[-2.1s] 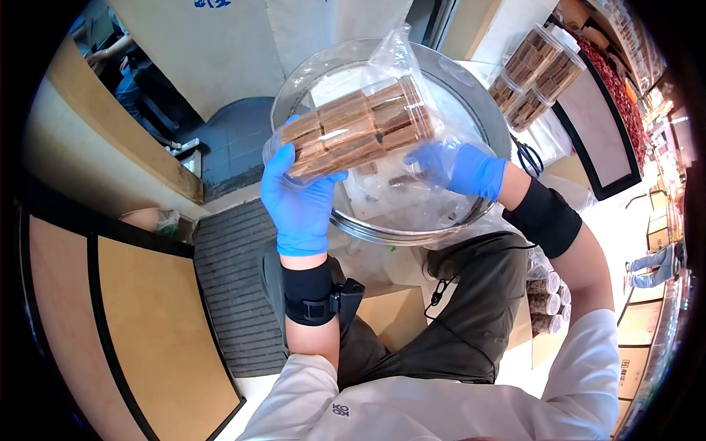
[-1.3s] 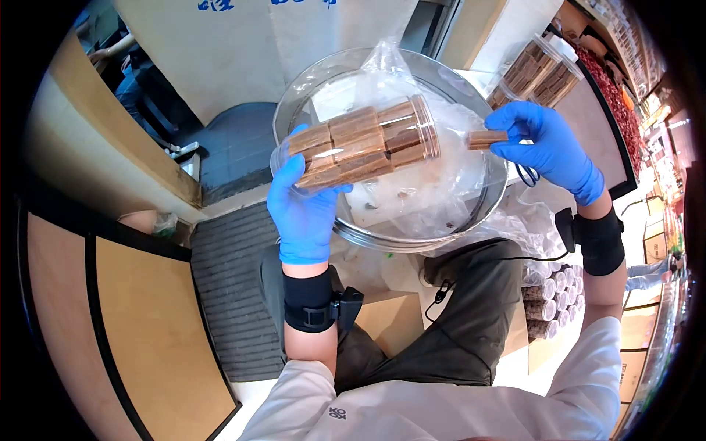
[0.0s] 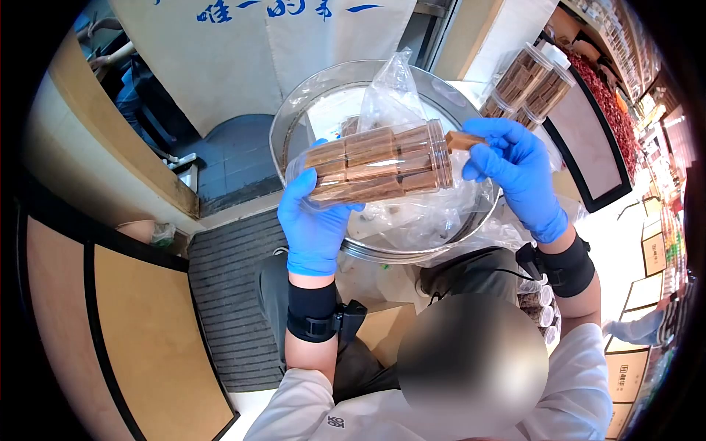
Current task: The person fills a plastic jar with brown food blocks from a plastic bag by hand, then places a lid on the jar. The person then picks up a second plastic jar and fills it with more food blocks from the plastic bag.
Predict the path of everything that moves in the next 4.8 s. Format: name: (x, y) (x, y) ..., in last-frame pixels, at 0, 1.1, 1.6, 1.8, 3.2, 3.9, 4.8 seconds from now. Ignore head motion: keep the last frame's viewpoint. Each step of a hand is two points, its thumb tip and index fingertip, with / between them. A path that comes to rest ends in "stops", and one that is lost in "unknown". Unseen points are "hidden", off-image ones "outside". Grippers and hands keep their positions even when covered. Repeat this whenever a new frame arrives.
clear plastic jar: (373, 164) (383, 171) (386, 169) (382, 165) (328, 155) (307, 154) (362, 173)
clear plastic bag of food blocks: (403, 154) (403, 154) (403, 154) (403, 154) (410, 164) (398, 156) (396, 133)
left hand: (305, 170)/(327, 140) (318, 174)/(334, 140) (322, 171)/(337, 142) (324, 171)/(329, 139) (275, 171)/(265, 143) (250, 169)/(252, 154) (294, 172)/(303, 141)
right hand: (473, 151)/(463, 126) (475, 155)/(483, 136) (466, 181)/(473, 128) (450, 205)/(456, 140) (464, 183)/(466, 188) (352, 188)/(362, 176) (483, 203)/(483, 177)

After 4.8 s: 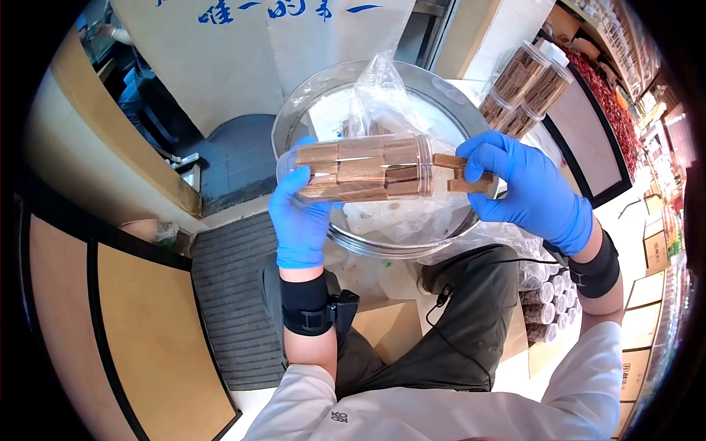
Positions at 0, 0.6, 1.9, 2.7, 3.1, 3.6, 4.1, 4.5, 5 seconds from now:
clear plastic jar: (362, 169) (370, 173) (372, 174) (373, 173) (378, 177) (389, 176) (404, 177) (372, 144) (217, 147)
handful of brown food blocks: (461, 173) (453, 183) (462, 201) (466, 173) (470, 181) (477, 169) (485, 165) (476, 159) (457, 183)
left hand: (296, 168)/(304, 138) (307, 166)/(320, 137) (313, 164)/(328, 139) (310, 164)/(327, 139) (314, 169)/(328, 140) (326, 165)/(343, 141) (342, 165)/(359, 145) (309, 155)/(342, 131) (211, 196)/(226, 140)
right hand: (480, 197)/(480, 170) (468, 205)/(473, 180) (473, 215)/(453, 160) (476, 197)/(481, 177) (480, 201)/(484, 182) (485, 181)/(497, 166) (478, 172)/(498, 179) (479, 162)/(485, 154) (464, 188)/(459, 174)

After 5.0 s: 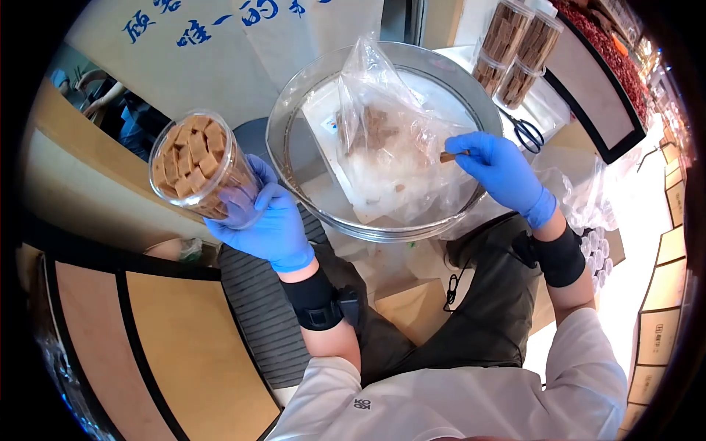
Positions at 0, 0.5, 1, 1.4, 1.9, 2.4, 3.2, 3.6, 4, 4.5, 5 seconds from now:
clear plastic jar: (206, 169) (219, 169) (416, 152) (531, 209) (461, 242) (481, 233) (510, 237) (515, 253) (506, 272) (511, 253) (512, 246)
round clear plastic lid: hidden hidden hidden (409, 180) (482, 227) (497, 224) (564, 206) (569, 212) (573, 235) (559, 213) (556, 210)
left hand: (210, 213)/(214, 159) (211, 212)/(220, 157) (315, 167)/(349, 132) (444, 173)/(417, 134) (505, 251)/(501, 178) (524, 295)/(478, 165) (515, 274)/(500, 203) (518, 303)/(521, 241) (499, 306)/(520, 260) (511, 309)/(512, 243) (520, 292)/(515, 232)
right hand: (461, 160)/(453, 147) (443, 174)/(436, 159) (431, 237)/(465, 120) (510, 248)/(533, 161) (464, 264)/(483, 192) (472, 265)/(500, 188) (551, 217)/(543, 175) (574, 213)/(543, 178) (586, 258)/(553, 230) (550, 224)/(527, 199) (546, 210)/(531, 192)

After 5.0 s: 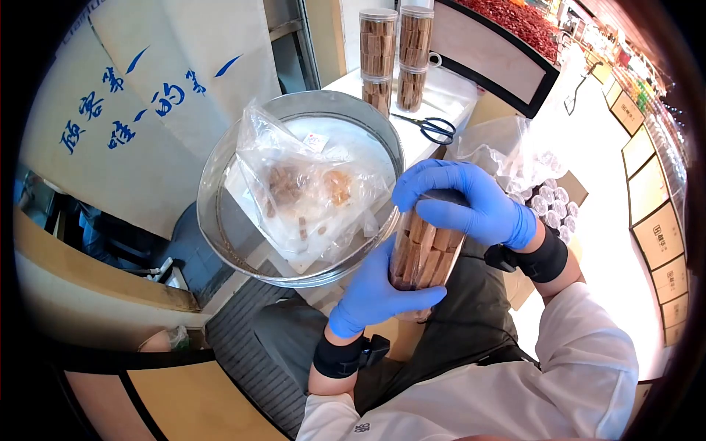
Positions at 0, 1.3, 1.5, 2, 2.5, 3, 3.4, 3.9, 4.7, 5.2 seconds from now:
clear plastic jar: (428, 249) (464, 131) (440, 110) (402, 105) stops
round clear plastic lid: (440, 206) (497, 104) (452, 87) (402, 87) stops
large clear plastic bag of empty jars: (447, 183) (447, 183) (447, 183) (447, 183) (447, 183) (468, 178) (448, 191) (441, 195) (440, 207) (447, 210)
left hand: (443, 292)/(426, 235) (403, 236)/(379, 193) (393, 229)/(374, 193) (397, 232)/(382, 198) (448, 263)/(448, 253) (454, 280)/(444, 278) (499, 317)/(502, 304) (447, 246)/(443, 233) (434, 234)/(430, 223) (429, 238)/(425, 227)
right hand: (426, 212)/(407, 201) (483, 103)/(486, 84) (436, 91)/(450, 70) (408, 91)/(421, 77) (488, 228)/(485, 228) (485, 172)/(487, 160) (461, 204)/(457, 205) (426, 203)/(422, 203) (420, 222)/(423, 221) (430, 215)/(433, 210)

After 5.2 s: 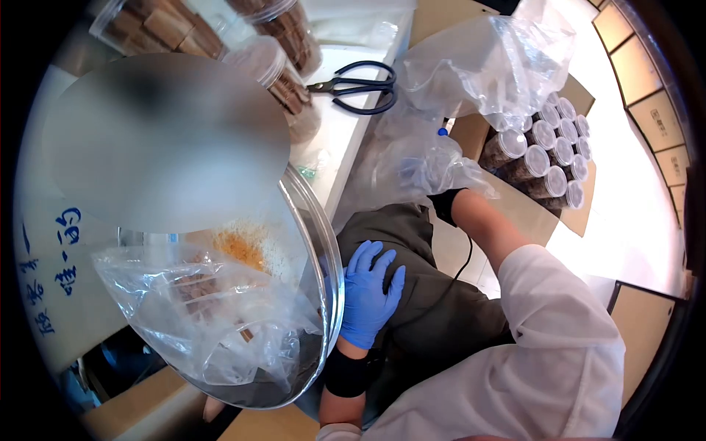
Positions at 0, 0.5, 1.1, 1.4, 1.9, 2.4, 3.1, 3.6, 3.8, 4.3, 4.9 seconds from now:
clear plastic jar: hidden (468, 205) outside outside (200, 431) outside (222, 429) (234, 426) (232, 433) (230, 436) (235, 438)
clear plastic bag of food blocks: (210, 314) (210, 314) (210, 314) (210, 314) (210, 314) (206, 322) (187, 367) (187, 367) (192, 346) (209, 254) (206, 259)
brown food block: hidden hidden hidden hidden hidden hidden (227, 381) (235, 434) (231, 440) outside outside
left hand: (402, 269)/(393, 252) (440, 302)/(420, 267) outside (220, 437)/(194, 418) outside/(175, 415) outside/(171, 440) (241, 424)/(196, 438) (250, 418)/(198, 434) (245, 424)/outside (246, 432)/outside (256, 434)/outside
right hand: (400, 176)/(402, 164) (478, 222)/(477, 179) outside outside outside/(209, 407) (245, 307)/(229, 305) (243, 388)/(231, 378) (239, 440)/(220, 423) (259, 369)/(240, 356) (221, 283)/(203, 276) (216, 297)/(203, 279)

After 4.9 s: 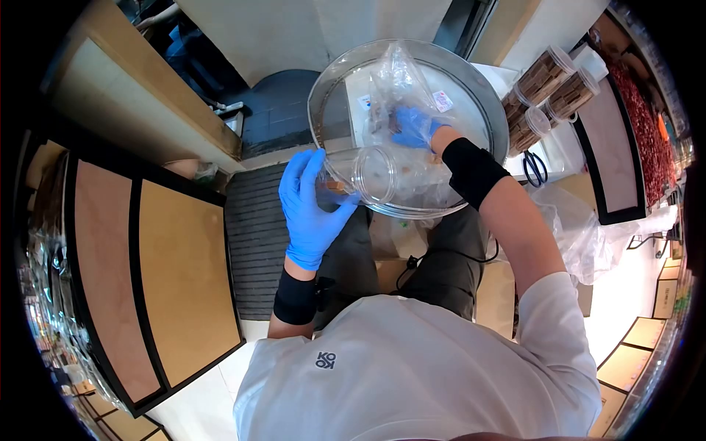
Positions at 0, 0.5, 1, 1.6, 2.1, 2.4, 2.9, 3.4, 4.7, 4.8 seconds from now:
clear plastic jar: (359, 174) (357, 177) (357, 178) (352, 178) (351, 178) (352, 179) (354, 181) (365, 178) (398, 203) (398, 203)
handful of brown food blocks: hidden hidden hidden hidden hidden hidden (408, 133) (471, 150) (378, 207) (378, 208)
left hand: (355, 193)/(322, 150) (355, 195)/(321, 152) (354, 197)/(320, 153) (349, 196)/(316, 154) (349, 197)/(315, 154) (351, 196)/(318, 154) (353, 198)/(318, 155) (359, 194)/(332, 152) (378, 208)/(384, 167) (377, 208)/(387, 169)
right hand: (393, 132)/(393, 118) (398, 134)/(401, 124) (410, 140)/(410, 129) (392, 134)/(395, 120) (397, 133)/(396, 118) (396, 138)/(390, 120) (405, 138)/(410, 134) (472, 167)/(467, 143) (420, 224)/(390, 209) (423, 227)/(391, 214)

